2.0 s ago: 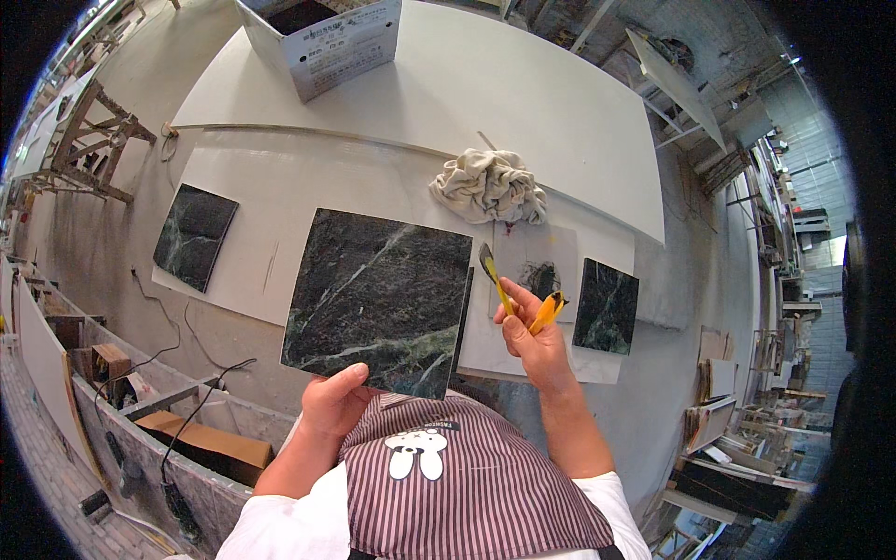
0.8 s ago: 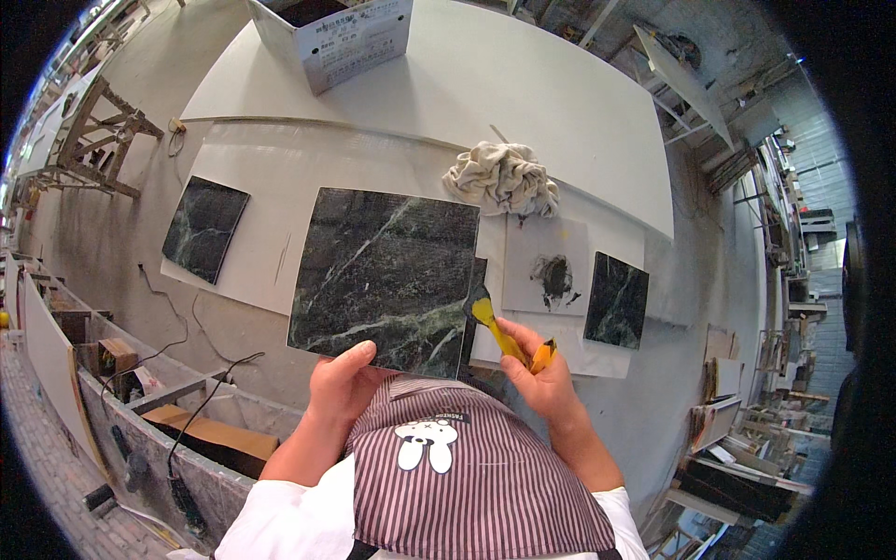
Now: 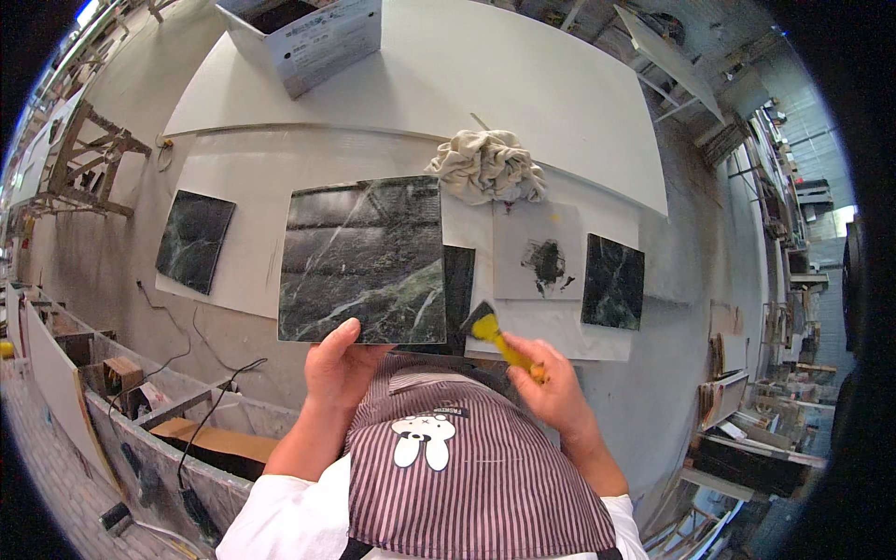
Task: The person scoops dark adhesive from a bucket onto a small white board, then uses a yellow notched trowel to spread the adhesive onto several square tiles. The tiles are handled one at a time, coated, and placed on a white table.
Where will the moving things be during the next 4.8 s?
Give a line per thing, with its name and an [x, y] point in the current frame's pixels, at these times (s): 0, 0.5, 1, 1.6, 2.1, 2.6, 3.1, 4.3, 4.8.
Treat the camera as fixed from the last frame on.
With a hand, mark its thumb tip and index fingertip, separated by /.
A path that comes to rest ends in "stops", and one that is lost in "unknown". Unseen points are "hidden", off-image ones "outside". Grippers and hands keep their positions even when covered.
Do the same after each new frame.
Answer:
dark green marble tile: [364, 263] [366, 270] [376, 275] [363, 274] [372, 281] [376, 282] [367, 271] [341, 245] [351, 244]
yellow wide-blade scraper: [498, 340] [548, 300] stops
slim orange-yellow spatula: [538, 372] [577, 303] [494, 236] [475, 280] [476, 245] [484, 241] [465, 277] [448, 341] [474, 292]
left hand: [346, 322]/[365, 303] [350, 340]/[371, 316] [373, 354]/[371, 319] [359, 347]/[373, 317] [367, 358]/[369, 319] [364, 357]/[365, 321] [360, 347]/[371, 315] [335, 308]/[352, 286] [346, 316]/[354, 280]
right hand: [517, 367]/[513, 331] [565, 316]/[573, 297] [505, 272]/[502, 235] [496, 309]/[489, 271] [491, 279]/[487, 242] [497, 275]/[494, 238] [476, 316]/[473, 277] [463, 377]/[456, 333] [488, 336]/[485, 291]

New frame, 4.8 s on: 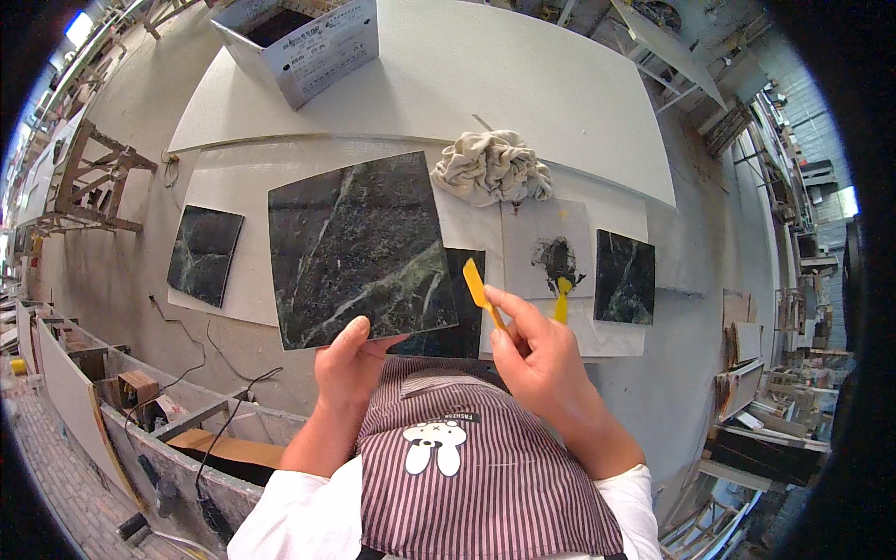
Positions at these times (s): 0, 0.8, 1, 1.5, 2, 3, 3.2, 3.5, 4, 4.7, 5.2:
dark green marble tile: [360, 252] [347, 250] [346, 246] [363, 246] [379, 256] [392, 284] [392, 286] [392, 290] [400, 291] [407, 301] [406, 302]
slim orange-yellow spatula: [483, 295] [461, 339] [466, 373] [511, 344] [511, 341] [573, 264] [575, 257] [574, 264] [516, 341] [473, 359] [477, 356]
left hand: [357, 324]/[364, 288] [349, 321]/[364, 294] [343, 315]/[356, 286] [344, 313]/[355, 277] [346, 320]/[371, 287] [350, 338]/[364, 300] [350, 342]/[363, 303] [350, 344]/[364, 306] [354, 337]/[383, 310] [369, 344]/[396, 311] [369, 346]/[396, 314]
right hand: [499, 339]/[494, 293] [480, 376]/[468, 331] [487, 389]/[470, 350] [527, 372]/[518, 338] [529, 367]/[516, 340] [581, 266]/[580, 261] [581, 259]/[579, 254] [581, 265]/[581, 262] [546, 326]/[532, 311] [490, 355]/[501, 327] [494, 359]/[509, 329]

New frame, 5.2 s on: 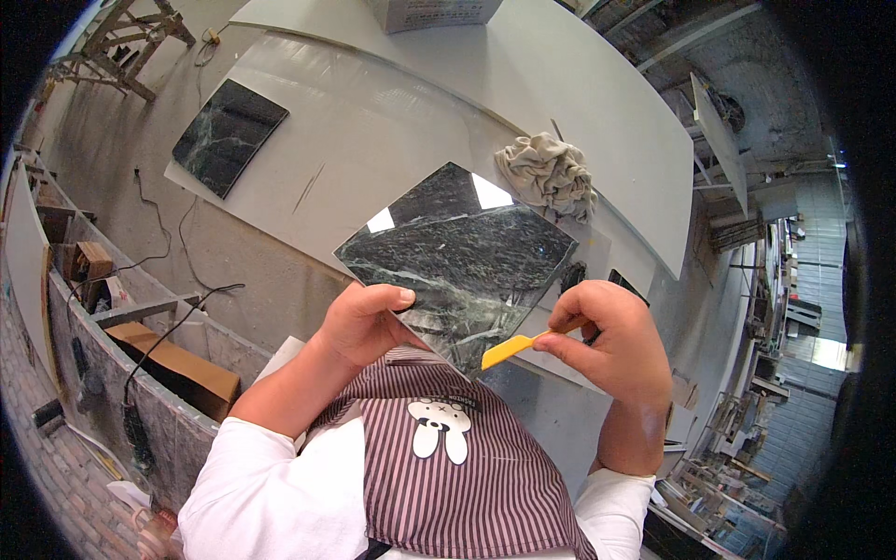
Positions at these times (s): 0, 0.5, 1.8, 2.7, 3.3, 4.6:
dark green marble tile: [456, 265] [454, 268] [430, 240] [415, 238] [415, 248] [482, 298]
yellow wide-blade scraper: [572, 318] [572, 318] [572, 318] [601, 292] [582, 299] [535, 259]
slim orange-yellow spatula: [524, 343] [521, 357] [592, 329] [584, 293] [575, 286] [601, 269]
left hand: [404, 296]/[437, 273] [403, 302]/[435, 274] [382, 291]/[394, 256] [340, 228]/[364, 219] [350, 239]/[369, 227] [462, 295]/[461, 304]
right hand: [540, 351]/[561, 328] [539, 364]/[560, 340] [577, 333]/[565, 345] [582, 299]/[585, 294] [576, 304]/[580, 307] [570, 287]/[546, 237]

